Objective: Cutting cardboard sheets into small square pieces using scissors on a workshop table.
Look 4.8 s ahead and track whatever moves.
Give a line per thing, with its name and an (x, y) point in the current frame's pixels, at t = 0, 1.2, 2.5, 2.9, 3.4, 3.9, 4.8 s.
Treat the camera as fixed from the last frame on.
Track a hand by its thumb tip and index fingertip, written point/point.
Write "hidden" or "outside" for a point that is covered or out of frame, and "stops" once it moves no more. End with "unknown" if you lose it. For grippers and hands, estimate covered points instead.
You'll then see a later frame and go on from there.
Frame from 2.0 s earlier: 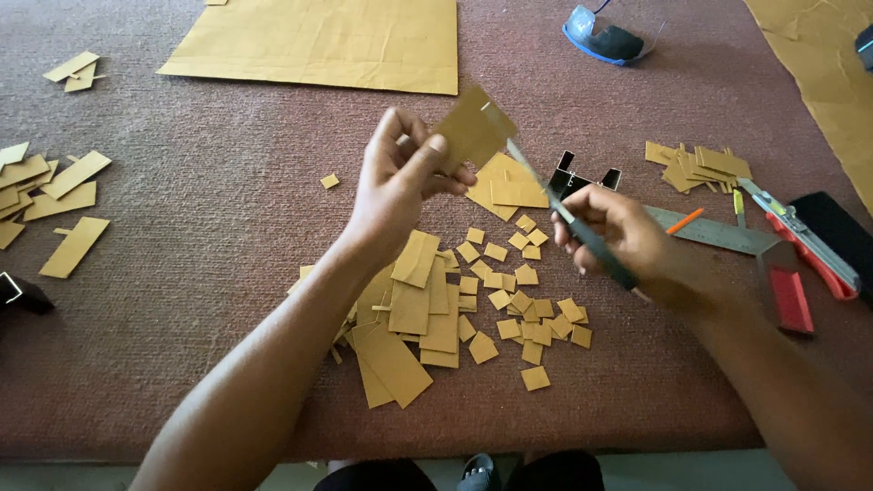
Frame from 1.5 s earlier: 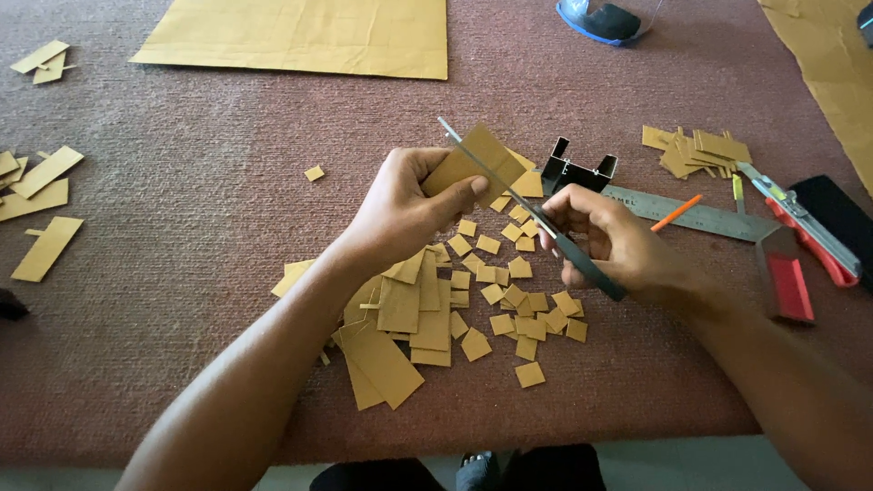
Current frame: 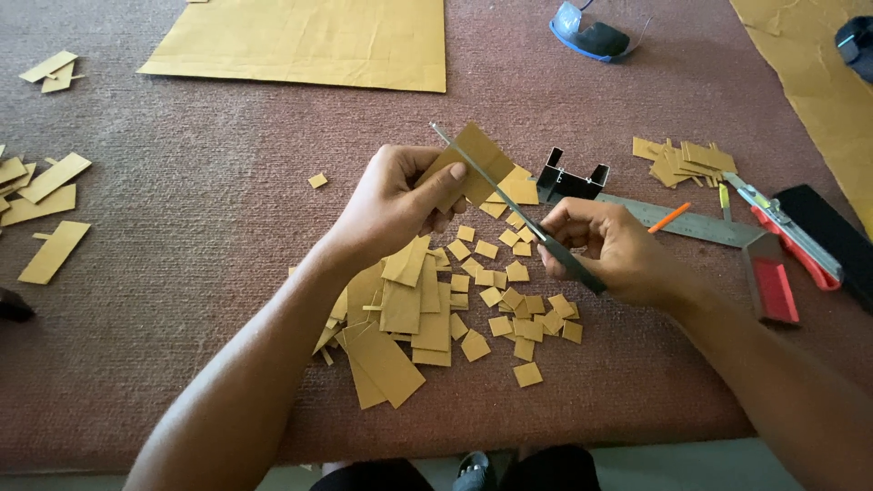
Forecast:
black-handled scissors: (532, 225) (540, 223) (541, 226) (547, 212) (546, 218) (549, 225) (544, 198)
small cardboard rectangle: (471, 162) (477, 164) (460, 136) (486, 164) (502, 195) (503, 200) (410, 125)
left hand: (472, 161)/(460, 205) (478, 168)/(463, 210) (469, 159)/(463, 164) (491, 178)/(488, 218) (519, 217)/(509, 247) (517, 221)/(509, 248) (410, 131)/(406, 116)
right hand: (536, 263)/(535, 245) (548, 267)/(539, 242) (550, 270)/(536, 232) (543, 263)/(538, 221) (546, 277)/(540, 227) (544, 275)/(539, 228) (544, 253)/(557, 216)

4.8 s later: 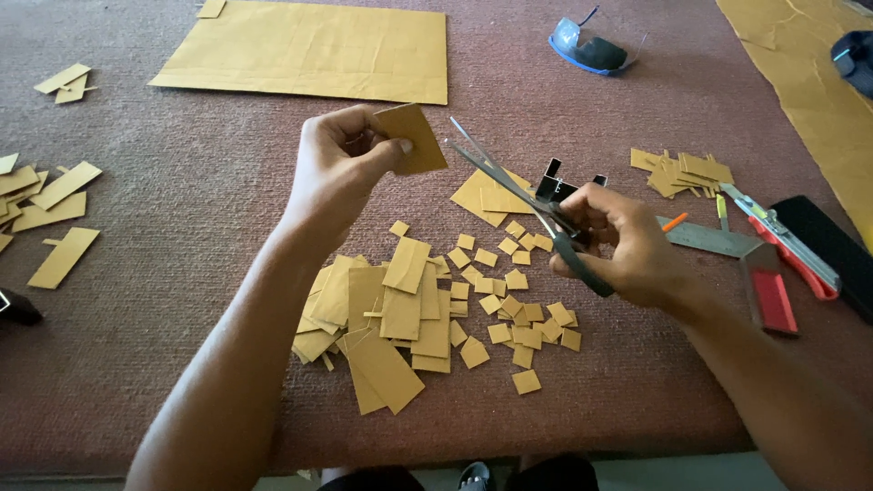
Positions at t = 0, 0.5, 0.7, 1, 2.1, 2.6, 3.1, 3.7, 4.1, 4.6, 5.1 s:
black-handled scissors: (542, 209) (532, 221) (533, 221) (546, 214) (538, 233) (535, 230) (533, 233) (533, 235) (534, 238) (549, 218) (558, 193)
small cardboard rectangle: (411, 138) (407, 129) (409, 126) (432, 104) (493, 150) (487, 144) (485, 143) (499, 155) (501, 166) (444, 156) (455, 205)
left hand: (411, 144)/(407, 130) (401, 122)/(402, 129) (402, 119)/(407, 129) (425, 138)/(432, 154) (484, 190)/(495, 200) (481, 185)/(493, 196) (476, 185)/(489, 194) (490, 200)/(498, 209) (495, 208)/(502, 224) (413, 197)/(417, 213) (427, 231)/(444, 235)
right hand: (542, 262)/(555, 226) (539, 266)/(545, 240) (540, 263)/(545, 239) (547, 257)/(552, 229) (545, 273)/(539, 245) (539, 263)/(537, 247) (535, 264)/(537, 250) (537, 278)/(534, 251) (535, 284)/(533, 253) (559, 278)/(553, 218) (562, 239)/(570, 193)

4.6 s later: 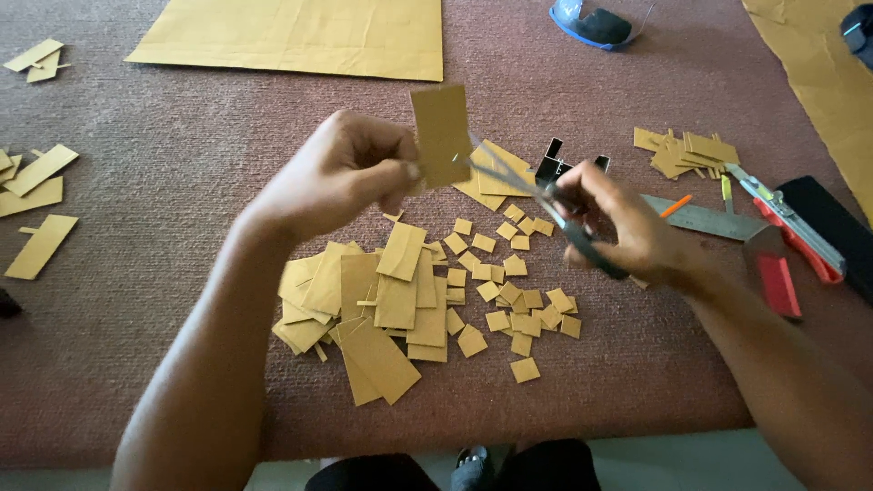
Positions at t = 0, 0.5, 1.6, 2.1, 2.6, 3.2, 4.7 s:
black-handled scissors: (551, 200) (560, 174) (605, 119) (638, 110) (676, 131) (551, 466) (544, 436)
small cardboard rectangle: (441, 135) (453, 187) (399, 273) stops
larger pencil-marked cardboard piece: (488, 170) (488, 170) (488, 170) (520, 162) (532, 167) (474, 453) (444, 448)
cardboard rectangle with a tab: (505, 184) (505, 184) (505, 184) (530, 179) (550, 230) stops
left hand: (407, 179)/(412, 196) (424, 215)/(441, 220) (477, 205)/(483, 157) (497, 212)/(489, 144) (438, 140)/(436, 135) (411, 377)/(386, 393) (454, 364)/(456, 360)
right hand: (560, 263)/(554, 201) (564, 223)/(572, 174) (604, 163)/(643, 147) (638, 151)/(670, 140) (651, 172)/(711, 160) outside/(544, 472) outside/(529, 454)

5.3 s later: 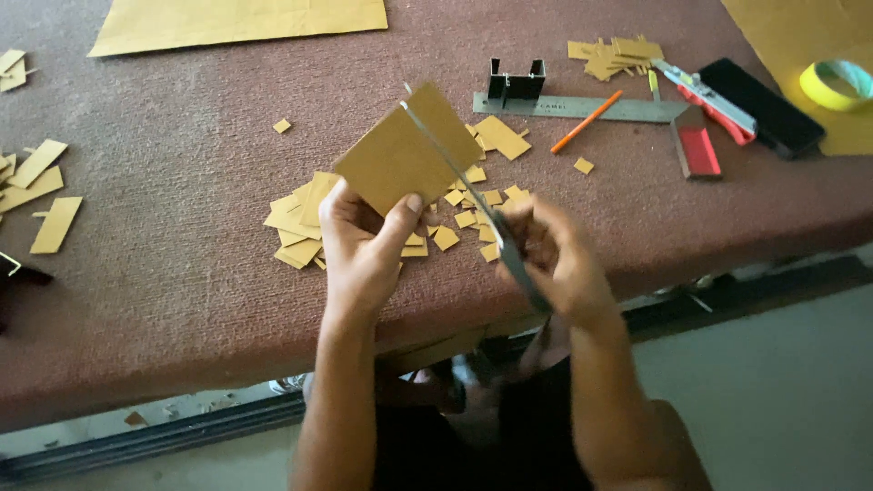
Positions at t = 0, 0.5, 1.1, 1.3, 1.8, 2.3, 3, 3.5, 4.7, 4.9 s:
black-handled scissors: (494, 225) (514, 312) (514, 303) (513, 303) (511, 314) (511, 312) (502, 311) (505, 316) stops
larger pencil-marked cardboard piece: (408, 150) (464, 219) (460, 232) (460, 233) (481, 229) (478, 233) (470, 230) (473, 236) (487, 244) (487, 244)
left hand: (421, 198)/(409, 180) (457, 249)/(448, 284) (460, 265)/(434, 303) (461, 266)/(436, 301) (471, 261)/(459, 293) (470, 263)/(457, 300) (466, 261)/(458, 296) (456, 255)/(460, 294) (473, 259)/(449, 296) (473, 258)/(451, 297)
right hand: (492, 244)/(498, 216) (519, 346)/(503, 315) (532, 346)/(505, 324) (531, 346)/(505, 325) (527, 356)/(503, 331) (528, 357)/(502, 332) (513, 350)/(496, 332) (511, 351)/(504, 337) (521, 358)/(503, 339) (516, 358)/(504, 337)

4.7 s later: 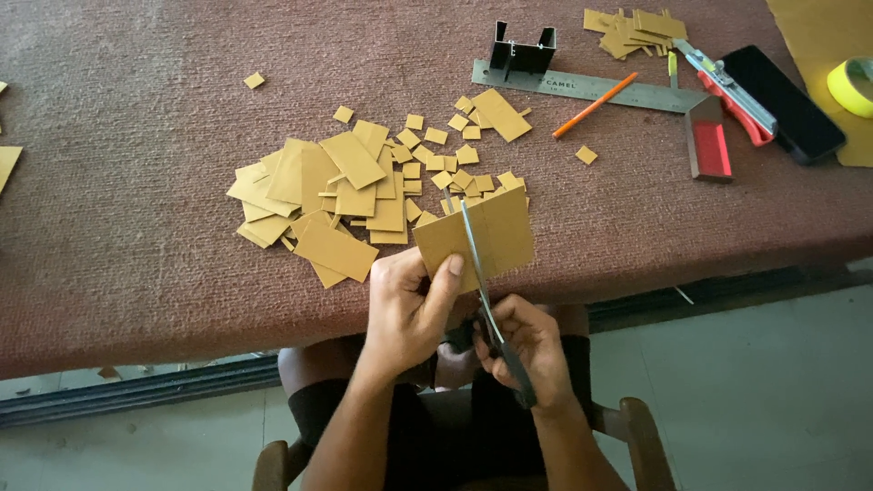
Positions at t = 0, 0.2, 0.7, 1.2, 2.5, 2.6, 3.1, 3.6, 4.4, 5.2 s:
black-handled scissors: (491, 316) (489, 316) (489, 316) (488, 314) (498, 323) (500, 324) (510, 313) (504, 316) (506, 314) (499, 313)
larger pencil-marked cardboard piece: (473, 241) (474, 241) (472, 242) (472, 243) (402, 221) (417, 226) (458, 261) stops
left hand: (456, 257)/(428, 294) (456, 255)/(430, 295) (457, 256)/(426, 295) (457, 259)/(429, 294) (401, 241)/(394, 218) (412, 241)/(417, 220) (465, 263)/(454, 275) (462, 255)/(459, 261) (466, 261)/(468, 259) (463, 259)/(458, 271)
right hand: (499, 366)/(483, 339) (494, 366)/(484, 337) (492, 364)/(486, 341) (488, 355)/(486, 338) (515, 375)/(491, 345) (514, 377)/(494, 345) (516, 361)/(497, 333) (502, 358)/(492, 331) (513, 363)/(494, 332) (498, 352)/(493, 334)

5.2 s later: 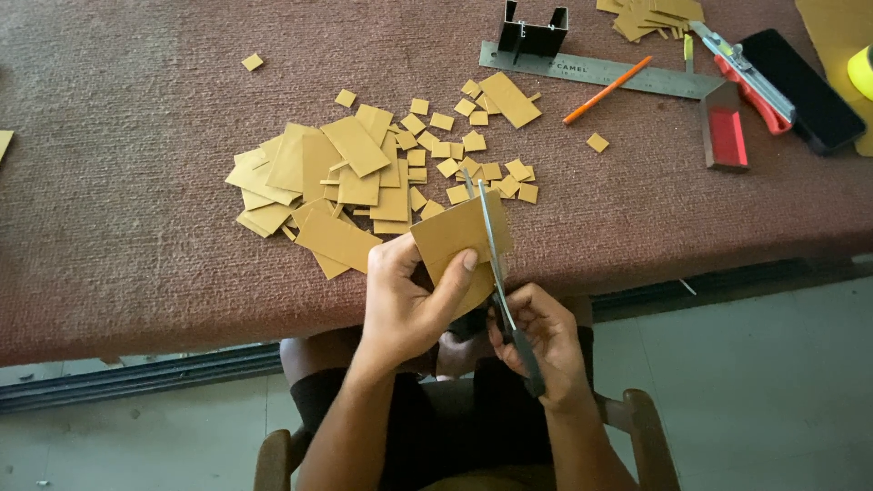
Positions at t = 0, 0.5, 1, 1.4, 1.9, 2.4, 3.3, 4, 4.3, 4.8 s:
black-handled scissors: (505, 306) (504, 304) (507, 311) (503, 309) (496, 304) (496, 298) (526, 322) (519, 318) (515, 315) (512, 312)
left hand: (470, 250)/(464, 263) (466, 254)/(464, 262) (465, 247)/(455, 265) (470, 247)/(439, 282) (466, 245)/(441, 277) (464, 245)/(454, 264) (458, 226)/(441, 219) stops
right hand: (505, 346)/(498, 327) (495, 344)/(494, 320) (522, 364)/(495, 325) (512, 356)/(491, 327) (499, 341)/(494, 330) (497, 335)/(495, 326) (551, 372)/(521, 339) (539, 365)/(510, 334) (539, 368)/(510, 336) (530, 357)/(512, 342)

